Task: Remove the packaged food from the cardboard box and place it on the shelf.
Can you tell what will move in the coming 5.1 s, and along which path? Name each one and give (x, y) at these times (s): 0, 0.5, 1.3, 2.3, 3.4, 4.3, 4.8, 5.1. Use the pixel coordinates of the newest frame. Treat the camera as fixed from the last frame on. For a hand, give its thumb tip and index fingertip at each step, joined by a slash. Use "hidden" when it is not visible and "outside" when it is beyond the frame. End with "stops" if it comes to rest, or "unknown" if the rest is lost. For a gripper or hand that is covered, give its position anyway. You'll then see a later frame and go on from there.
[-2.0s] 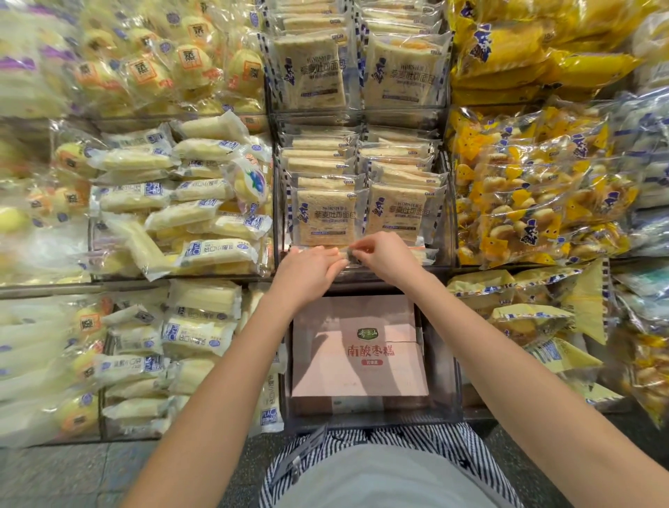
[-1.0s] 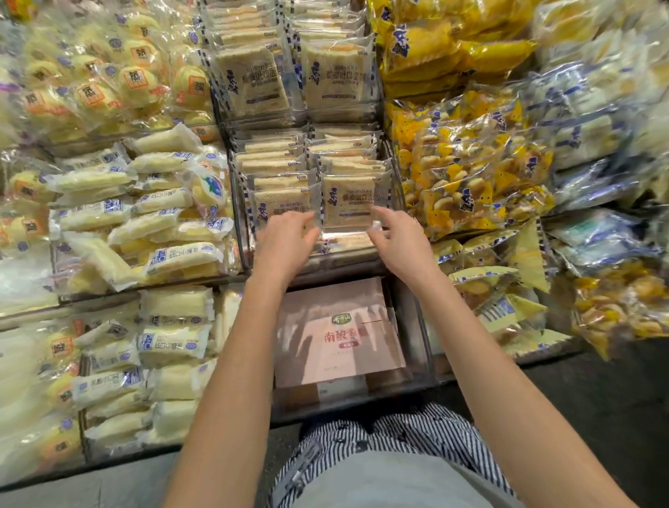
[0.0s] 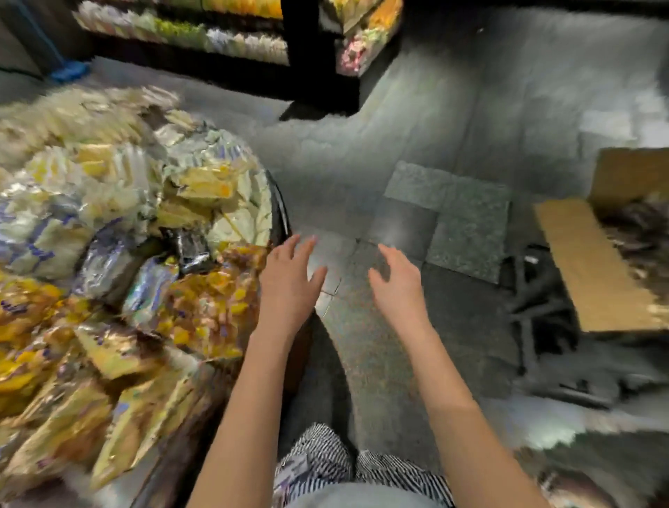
clear-wrapped toast packet: hidden (649, 217) (649, 217) (665, 216) (653, 229) (653, 161) (540, 156) (470, 174)
clear-wrapped toast packet: hidden outside outside outside outside outside (605, 151) (533, 163)
left hand: (320, 266)/(308, 239) (505, 181)/(505, 161) outside outside (663, 199)/(664, 202) (664, 140)/outside (554, 145)/(552, 136) (479, 165)/(483, 156)
right hand: (371, 273)/(379, 248) (544, 216)/(563, 203) outside outside outside outside (634, 145)/(632, 132) (556, 153)/(559, 141)

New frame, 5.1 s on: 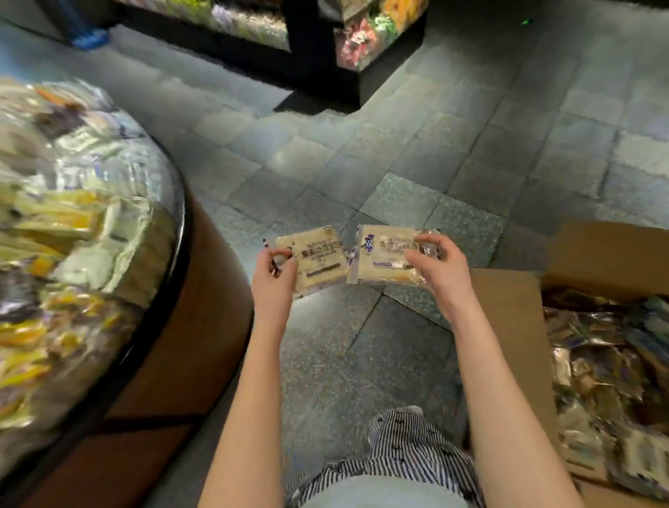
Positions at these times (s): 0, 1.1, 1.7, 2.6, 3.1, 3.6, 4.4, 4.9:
clear-wrapped toast packet: (311, 258) outside outside outside outside outside outside outside
clear-wrapped toast packet: (392, 255) outside outside outside outside outside outside outside
left hand: (295, 261)/(295, 252) outside outside outside outside outside outside outside
right hand: (404, 255)/(412, 240) outside outside outside outside outside outside outside

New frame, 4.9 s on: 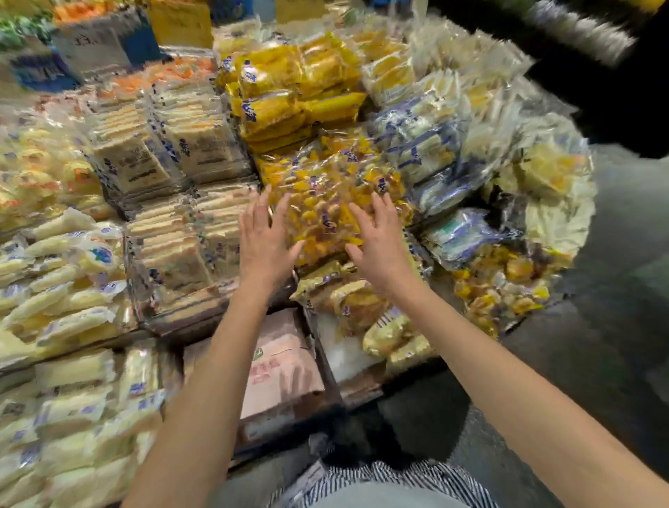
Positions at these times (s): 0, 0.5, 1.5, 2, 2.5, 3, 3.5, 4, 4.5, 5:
left hand: (302, 239)/(283, 193) (641, 315)/(632, 265) outside outside outside outside outside outside outside outside
right hand: (348, 239)/(355, 199) outside outside outside outside outside outside outside outside outside

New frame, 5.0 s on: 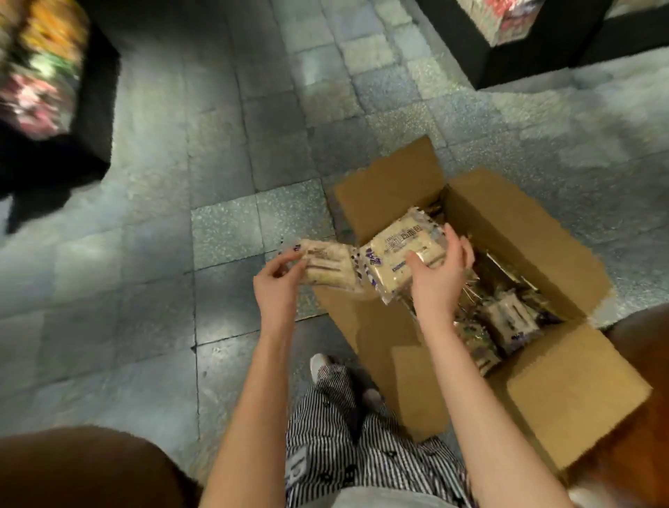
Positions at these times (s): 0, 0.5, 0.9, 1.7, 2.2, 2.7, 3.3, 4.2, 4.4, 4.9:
clear-wrapped toast packet: (329, 264) (136, 455) outside hidden hidden hidden hidden hidden hidden hidden
clear-wrapped toast packet: (402, 252) (197, 382) outside hidden hidden hidden hidden hidden hidden hidden
left hand: (307, 261)/(305, 253) (118, 486)/(101, 463) outside unknown
right hand: (410, 252)/(439, 226) (207, 373)/(208, 343) outside unknown

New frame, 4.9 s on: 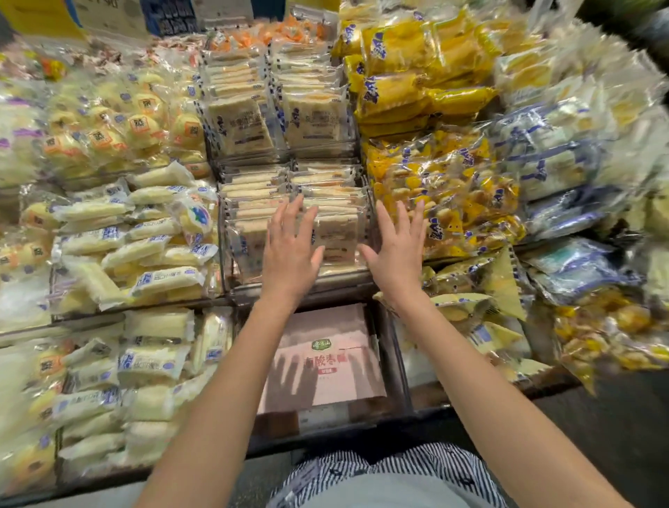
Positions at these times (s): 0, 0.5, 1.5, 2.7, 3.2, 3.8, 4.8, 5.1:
left hand: (321, 246)/(312, 204) (575, 331)/(564, 281) outside outside outside outside outside outside
right hand: (361, 242)/(383, 200) (609, 340)/(638, 316) outside outside outside outside outside outside

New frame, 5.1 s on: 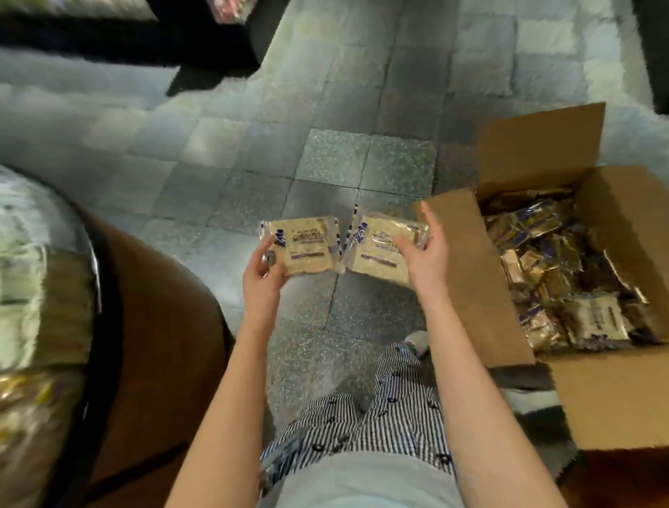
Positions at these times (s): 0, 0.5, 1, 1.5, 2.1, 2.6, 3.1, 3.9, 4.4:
clear-wrapped toast packet: (303, 246) (80, 402) outside outside outside outside outside outside outside
clear-wrapped toast packet: (384, 248) (166, 347) outside outside outside outside outside outside outside
left hand: (285, 264)/(275, 235) (44, 443)/(31, 426) outside outside outside outside outside outside outside
right hand: (394, 236)/(418, 204) (164, 337)/(160, 309) outside outside outside outside outside outside outside

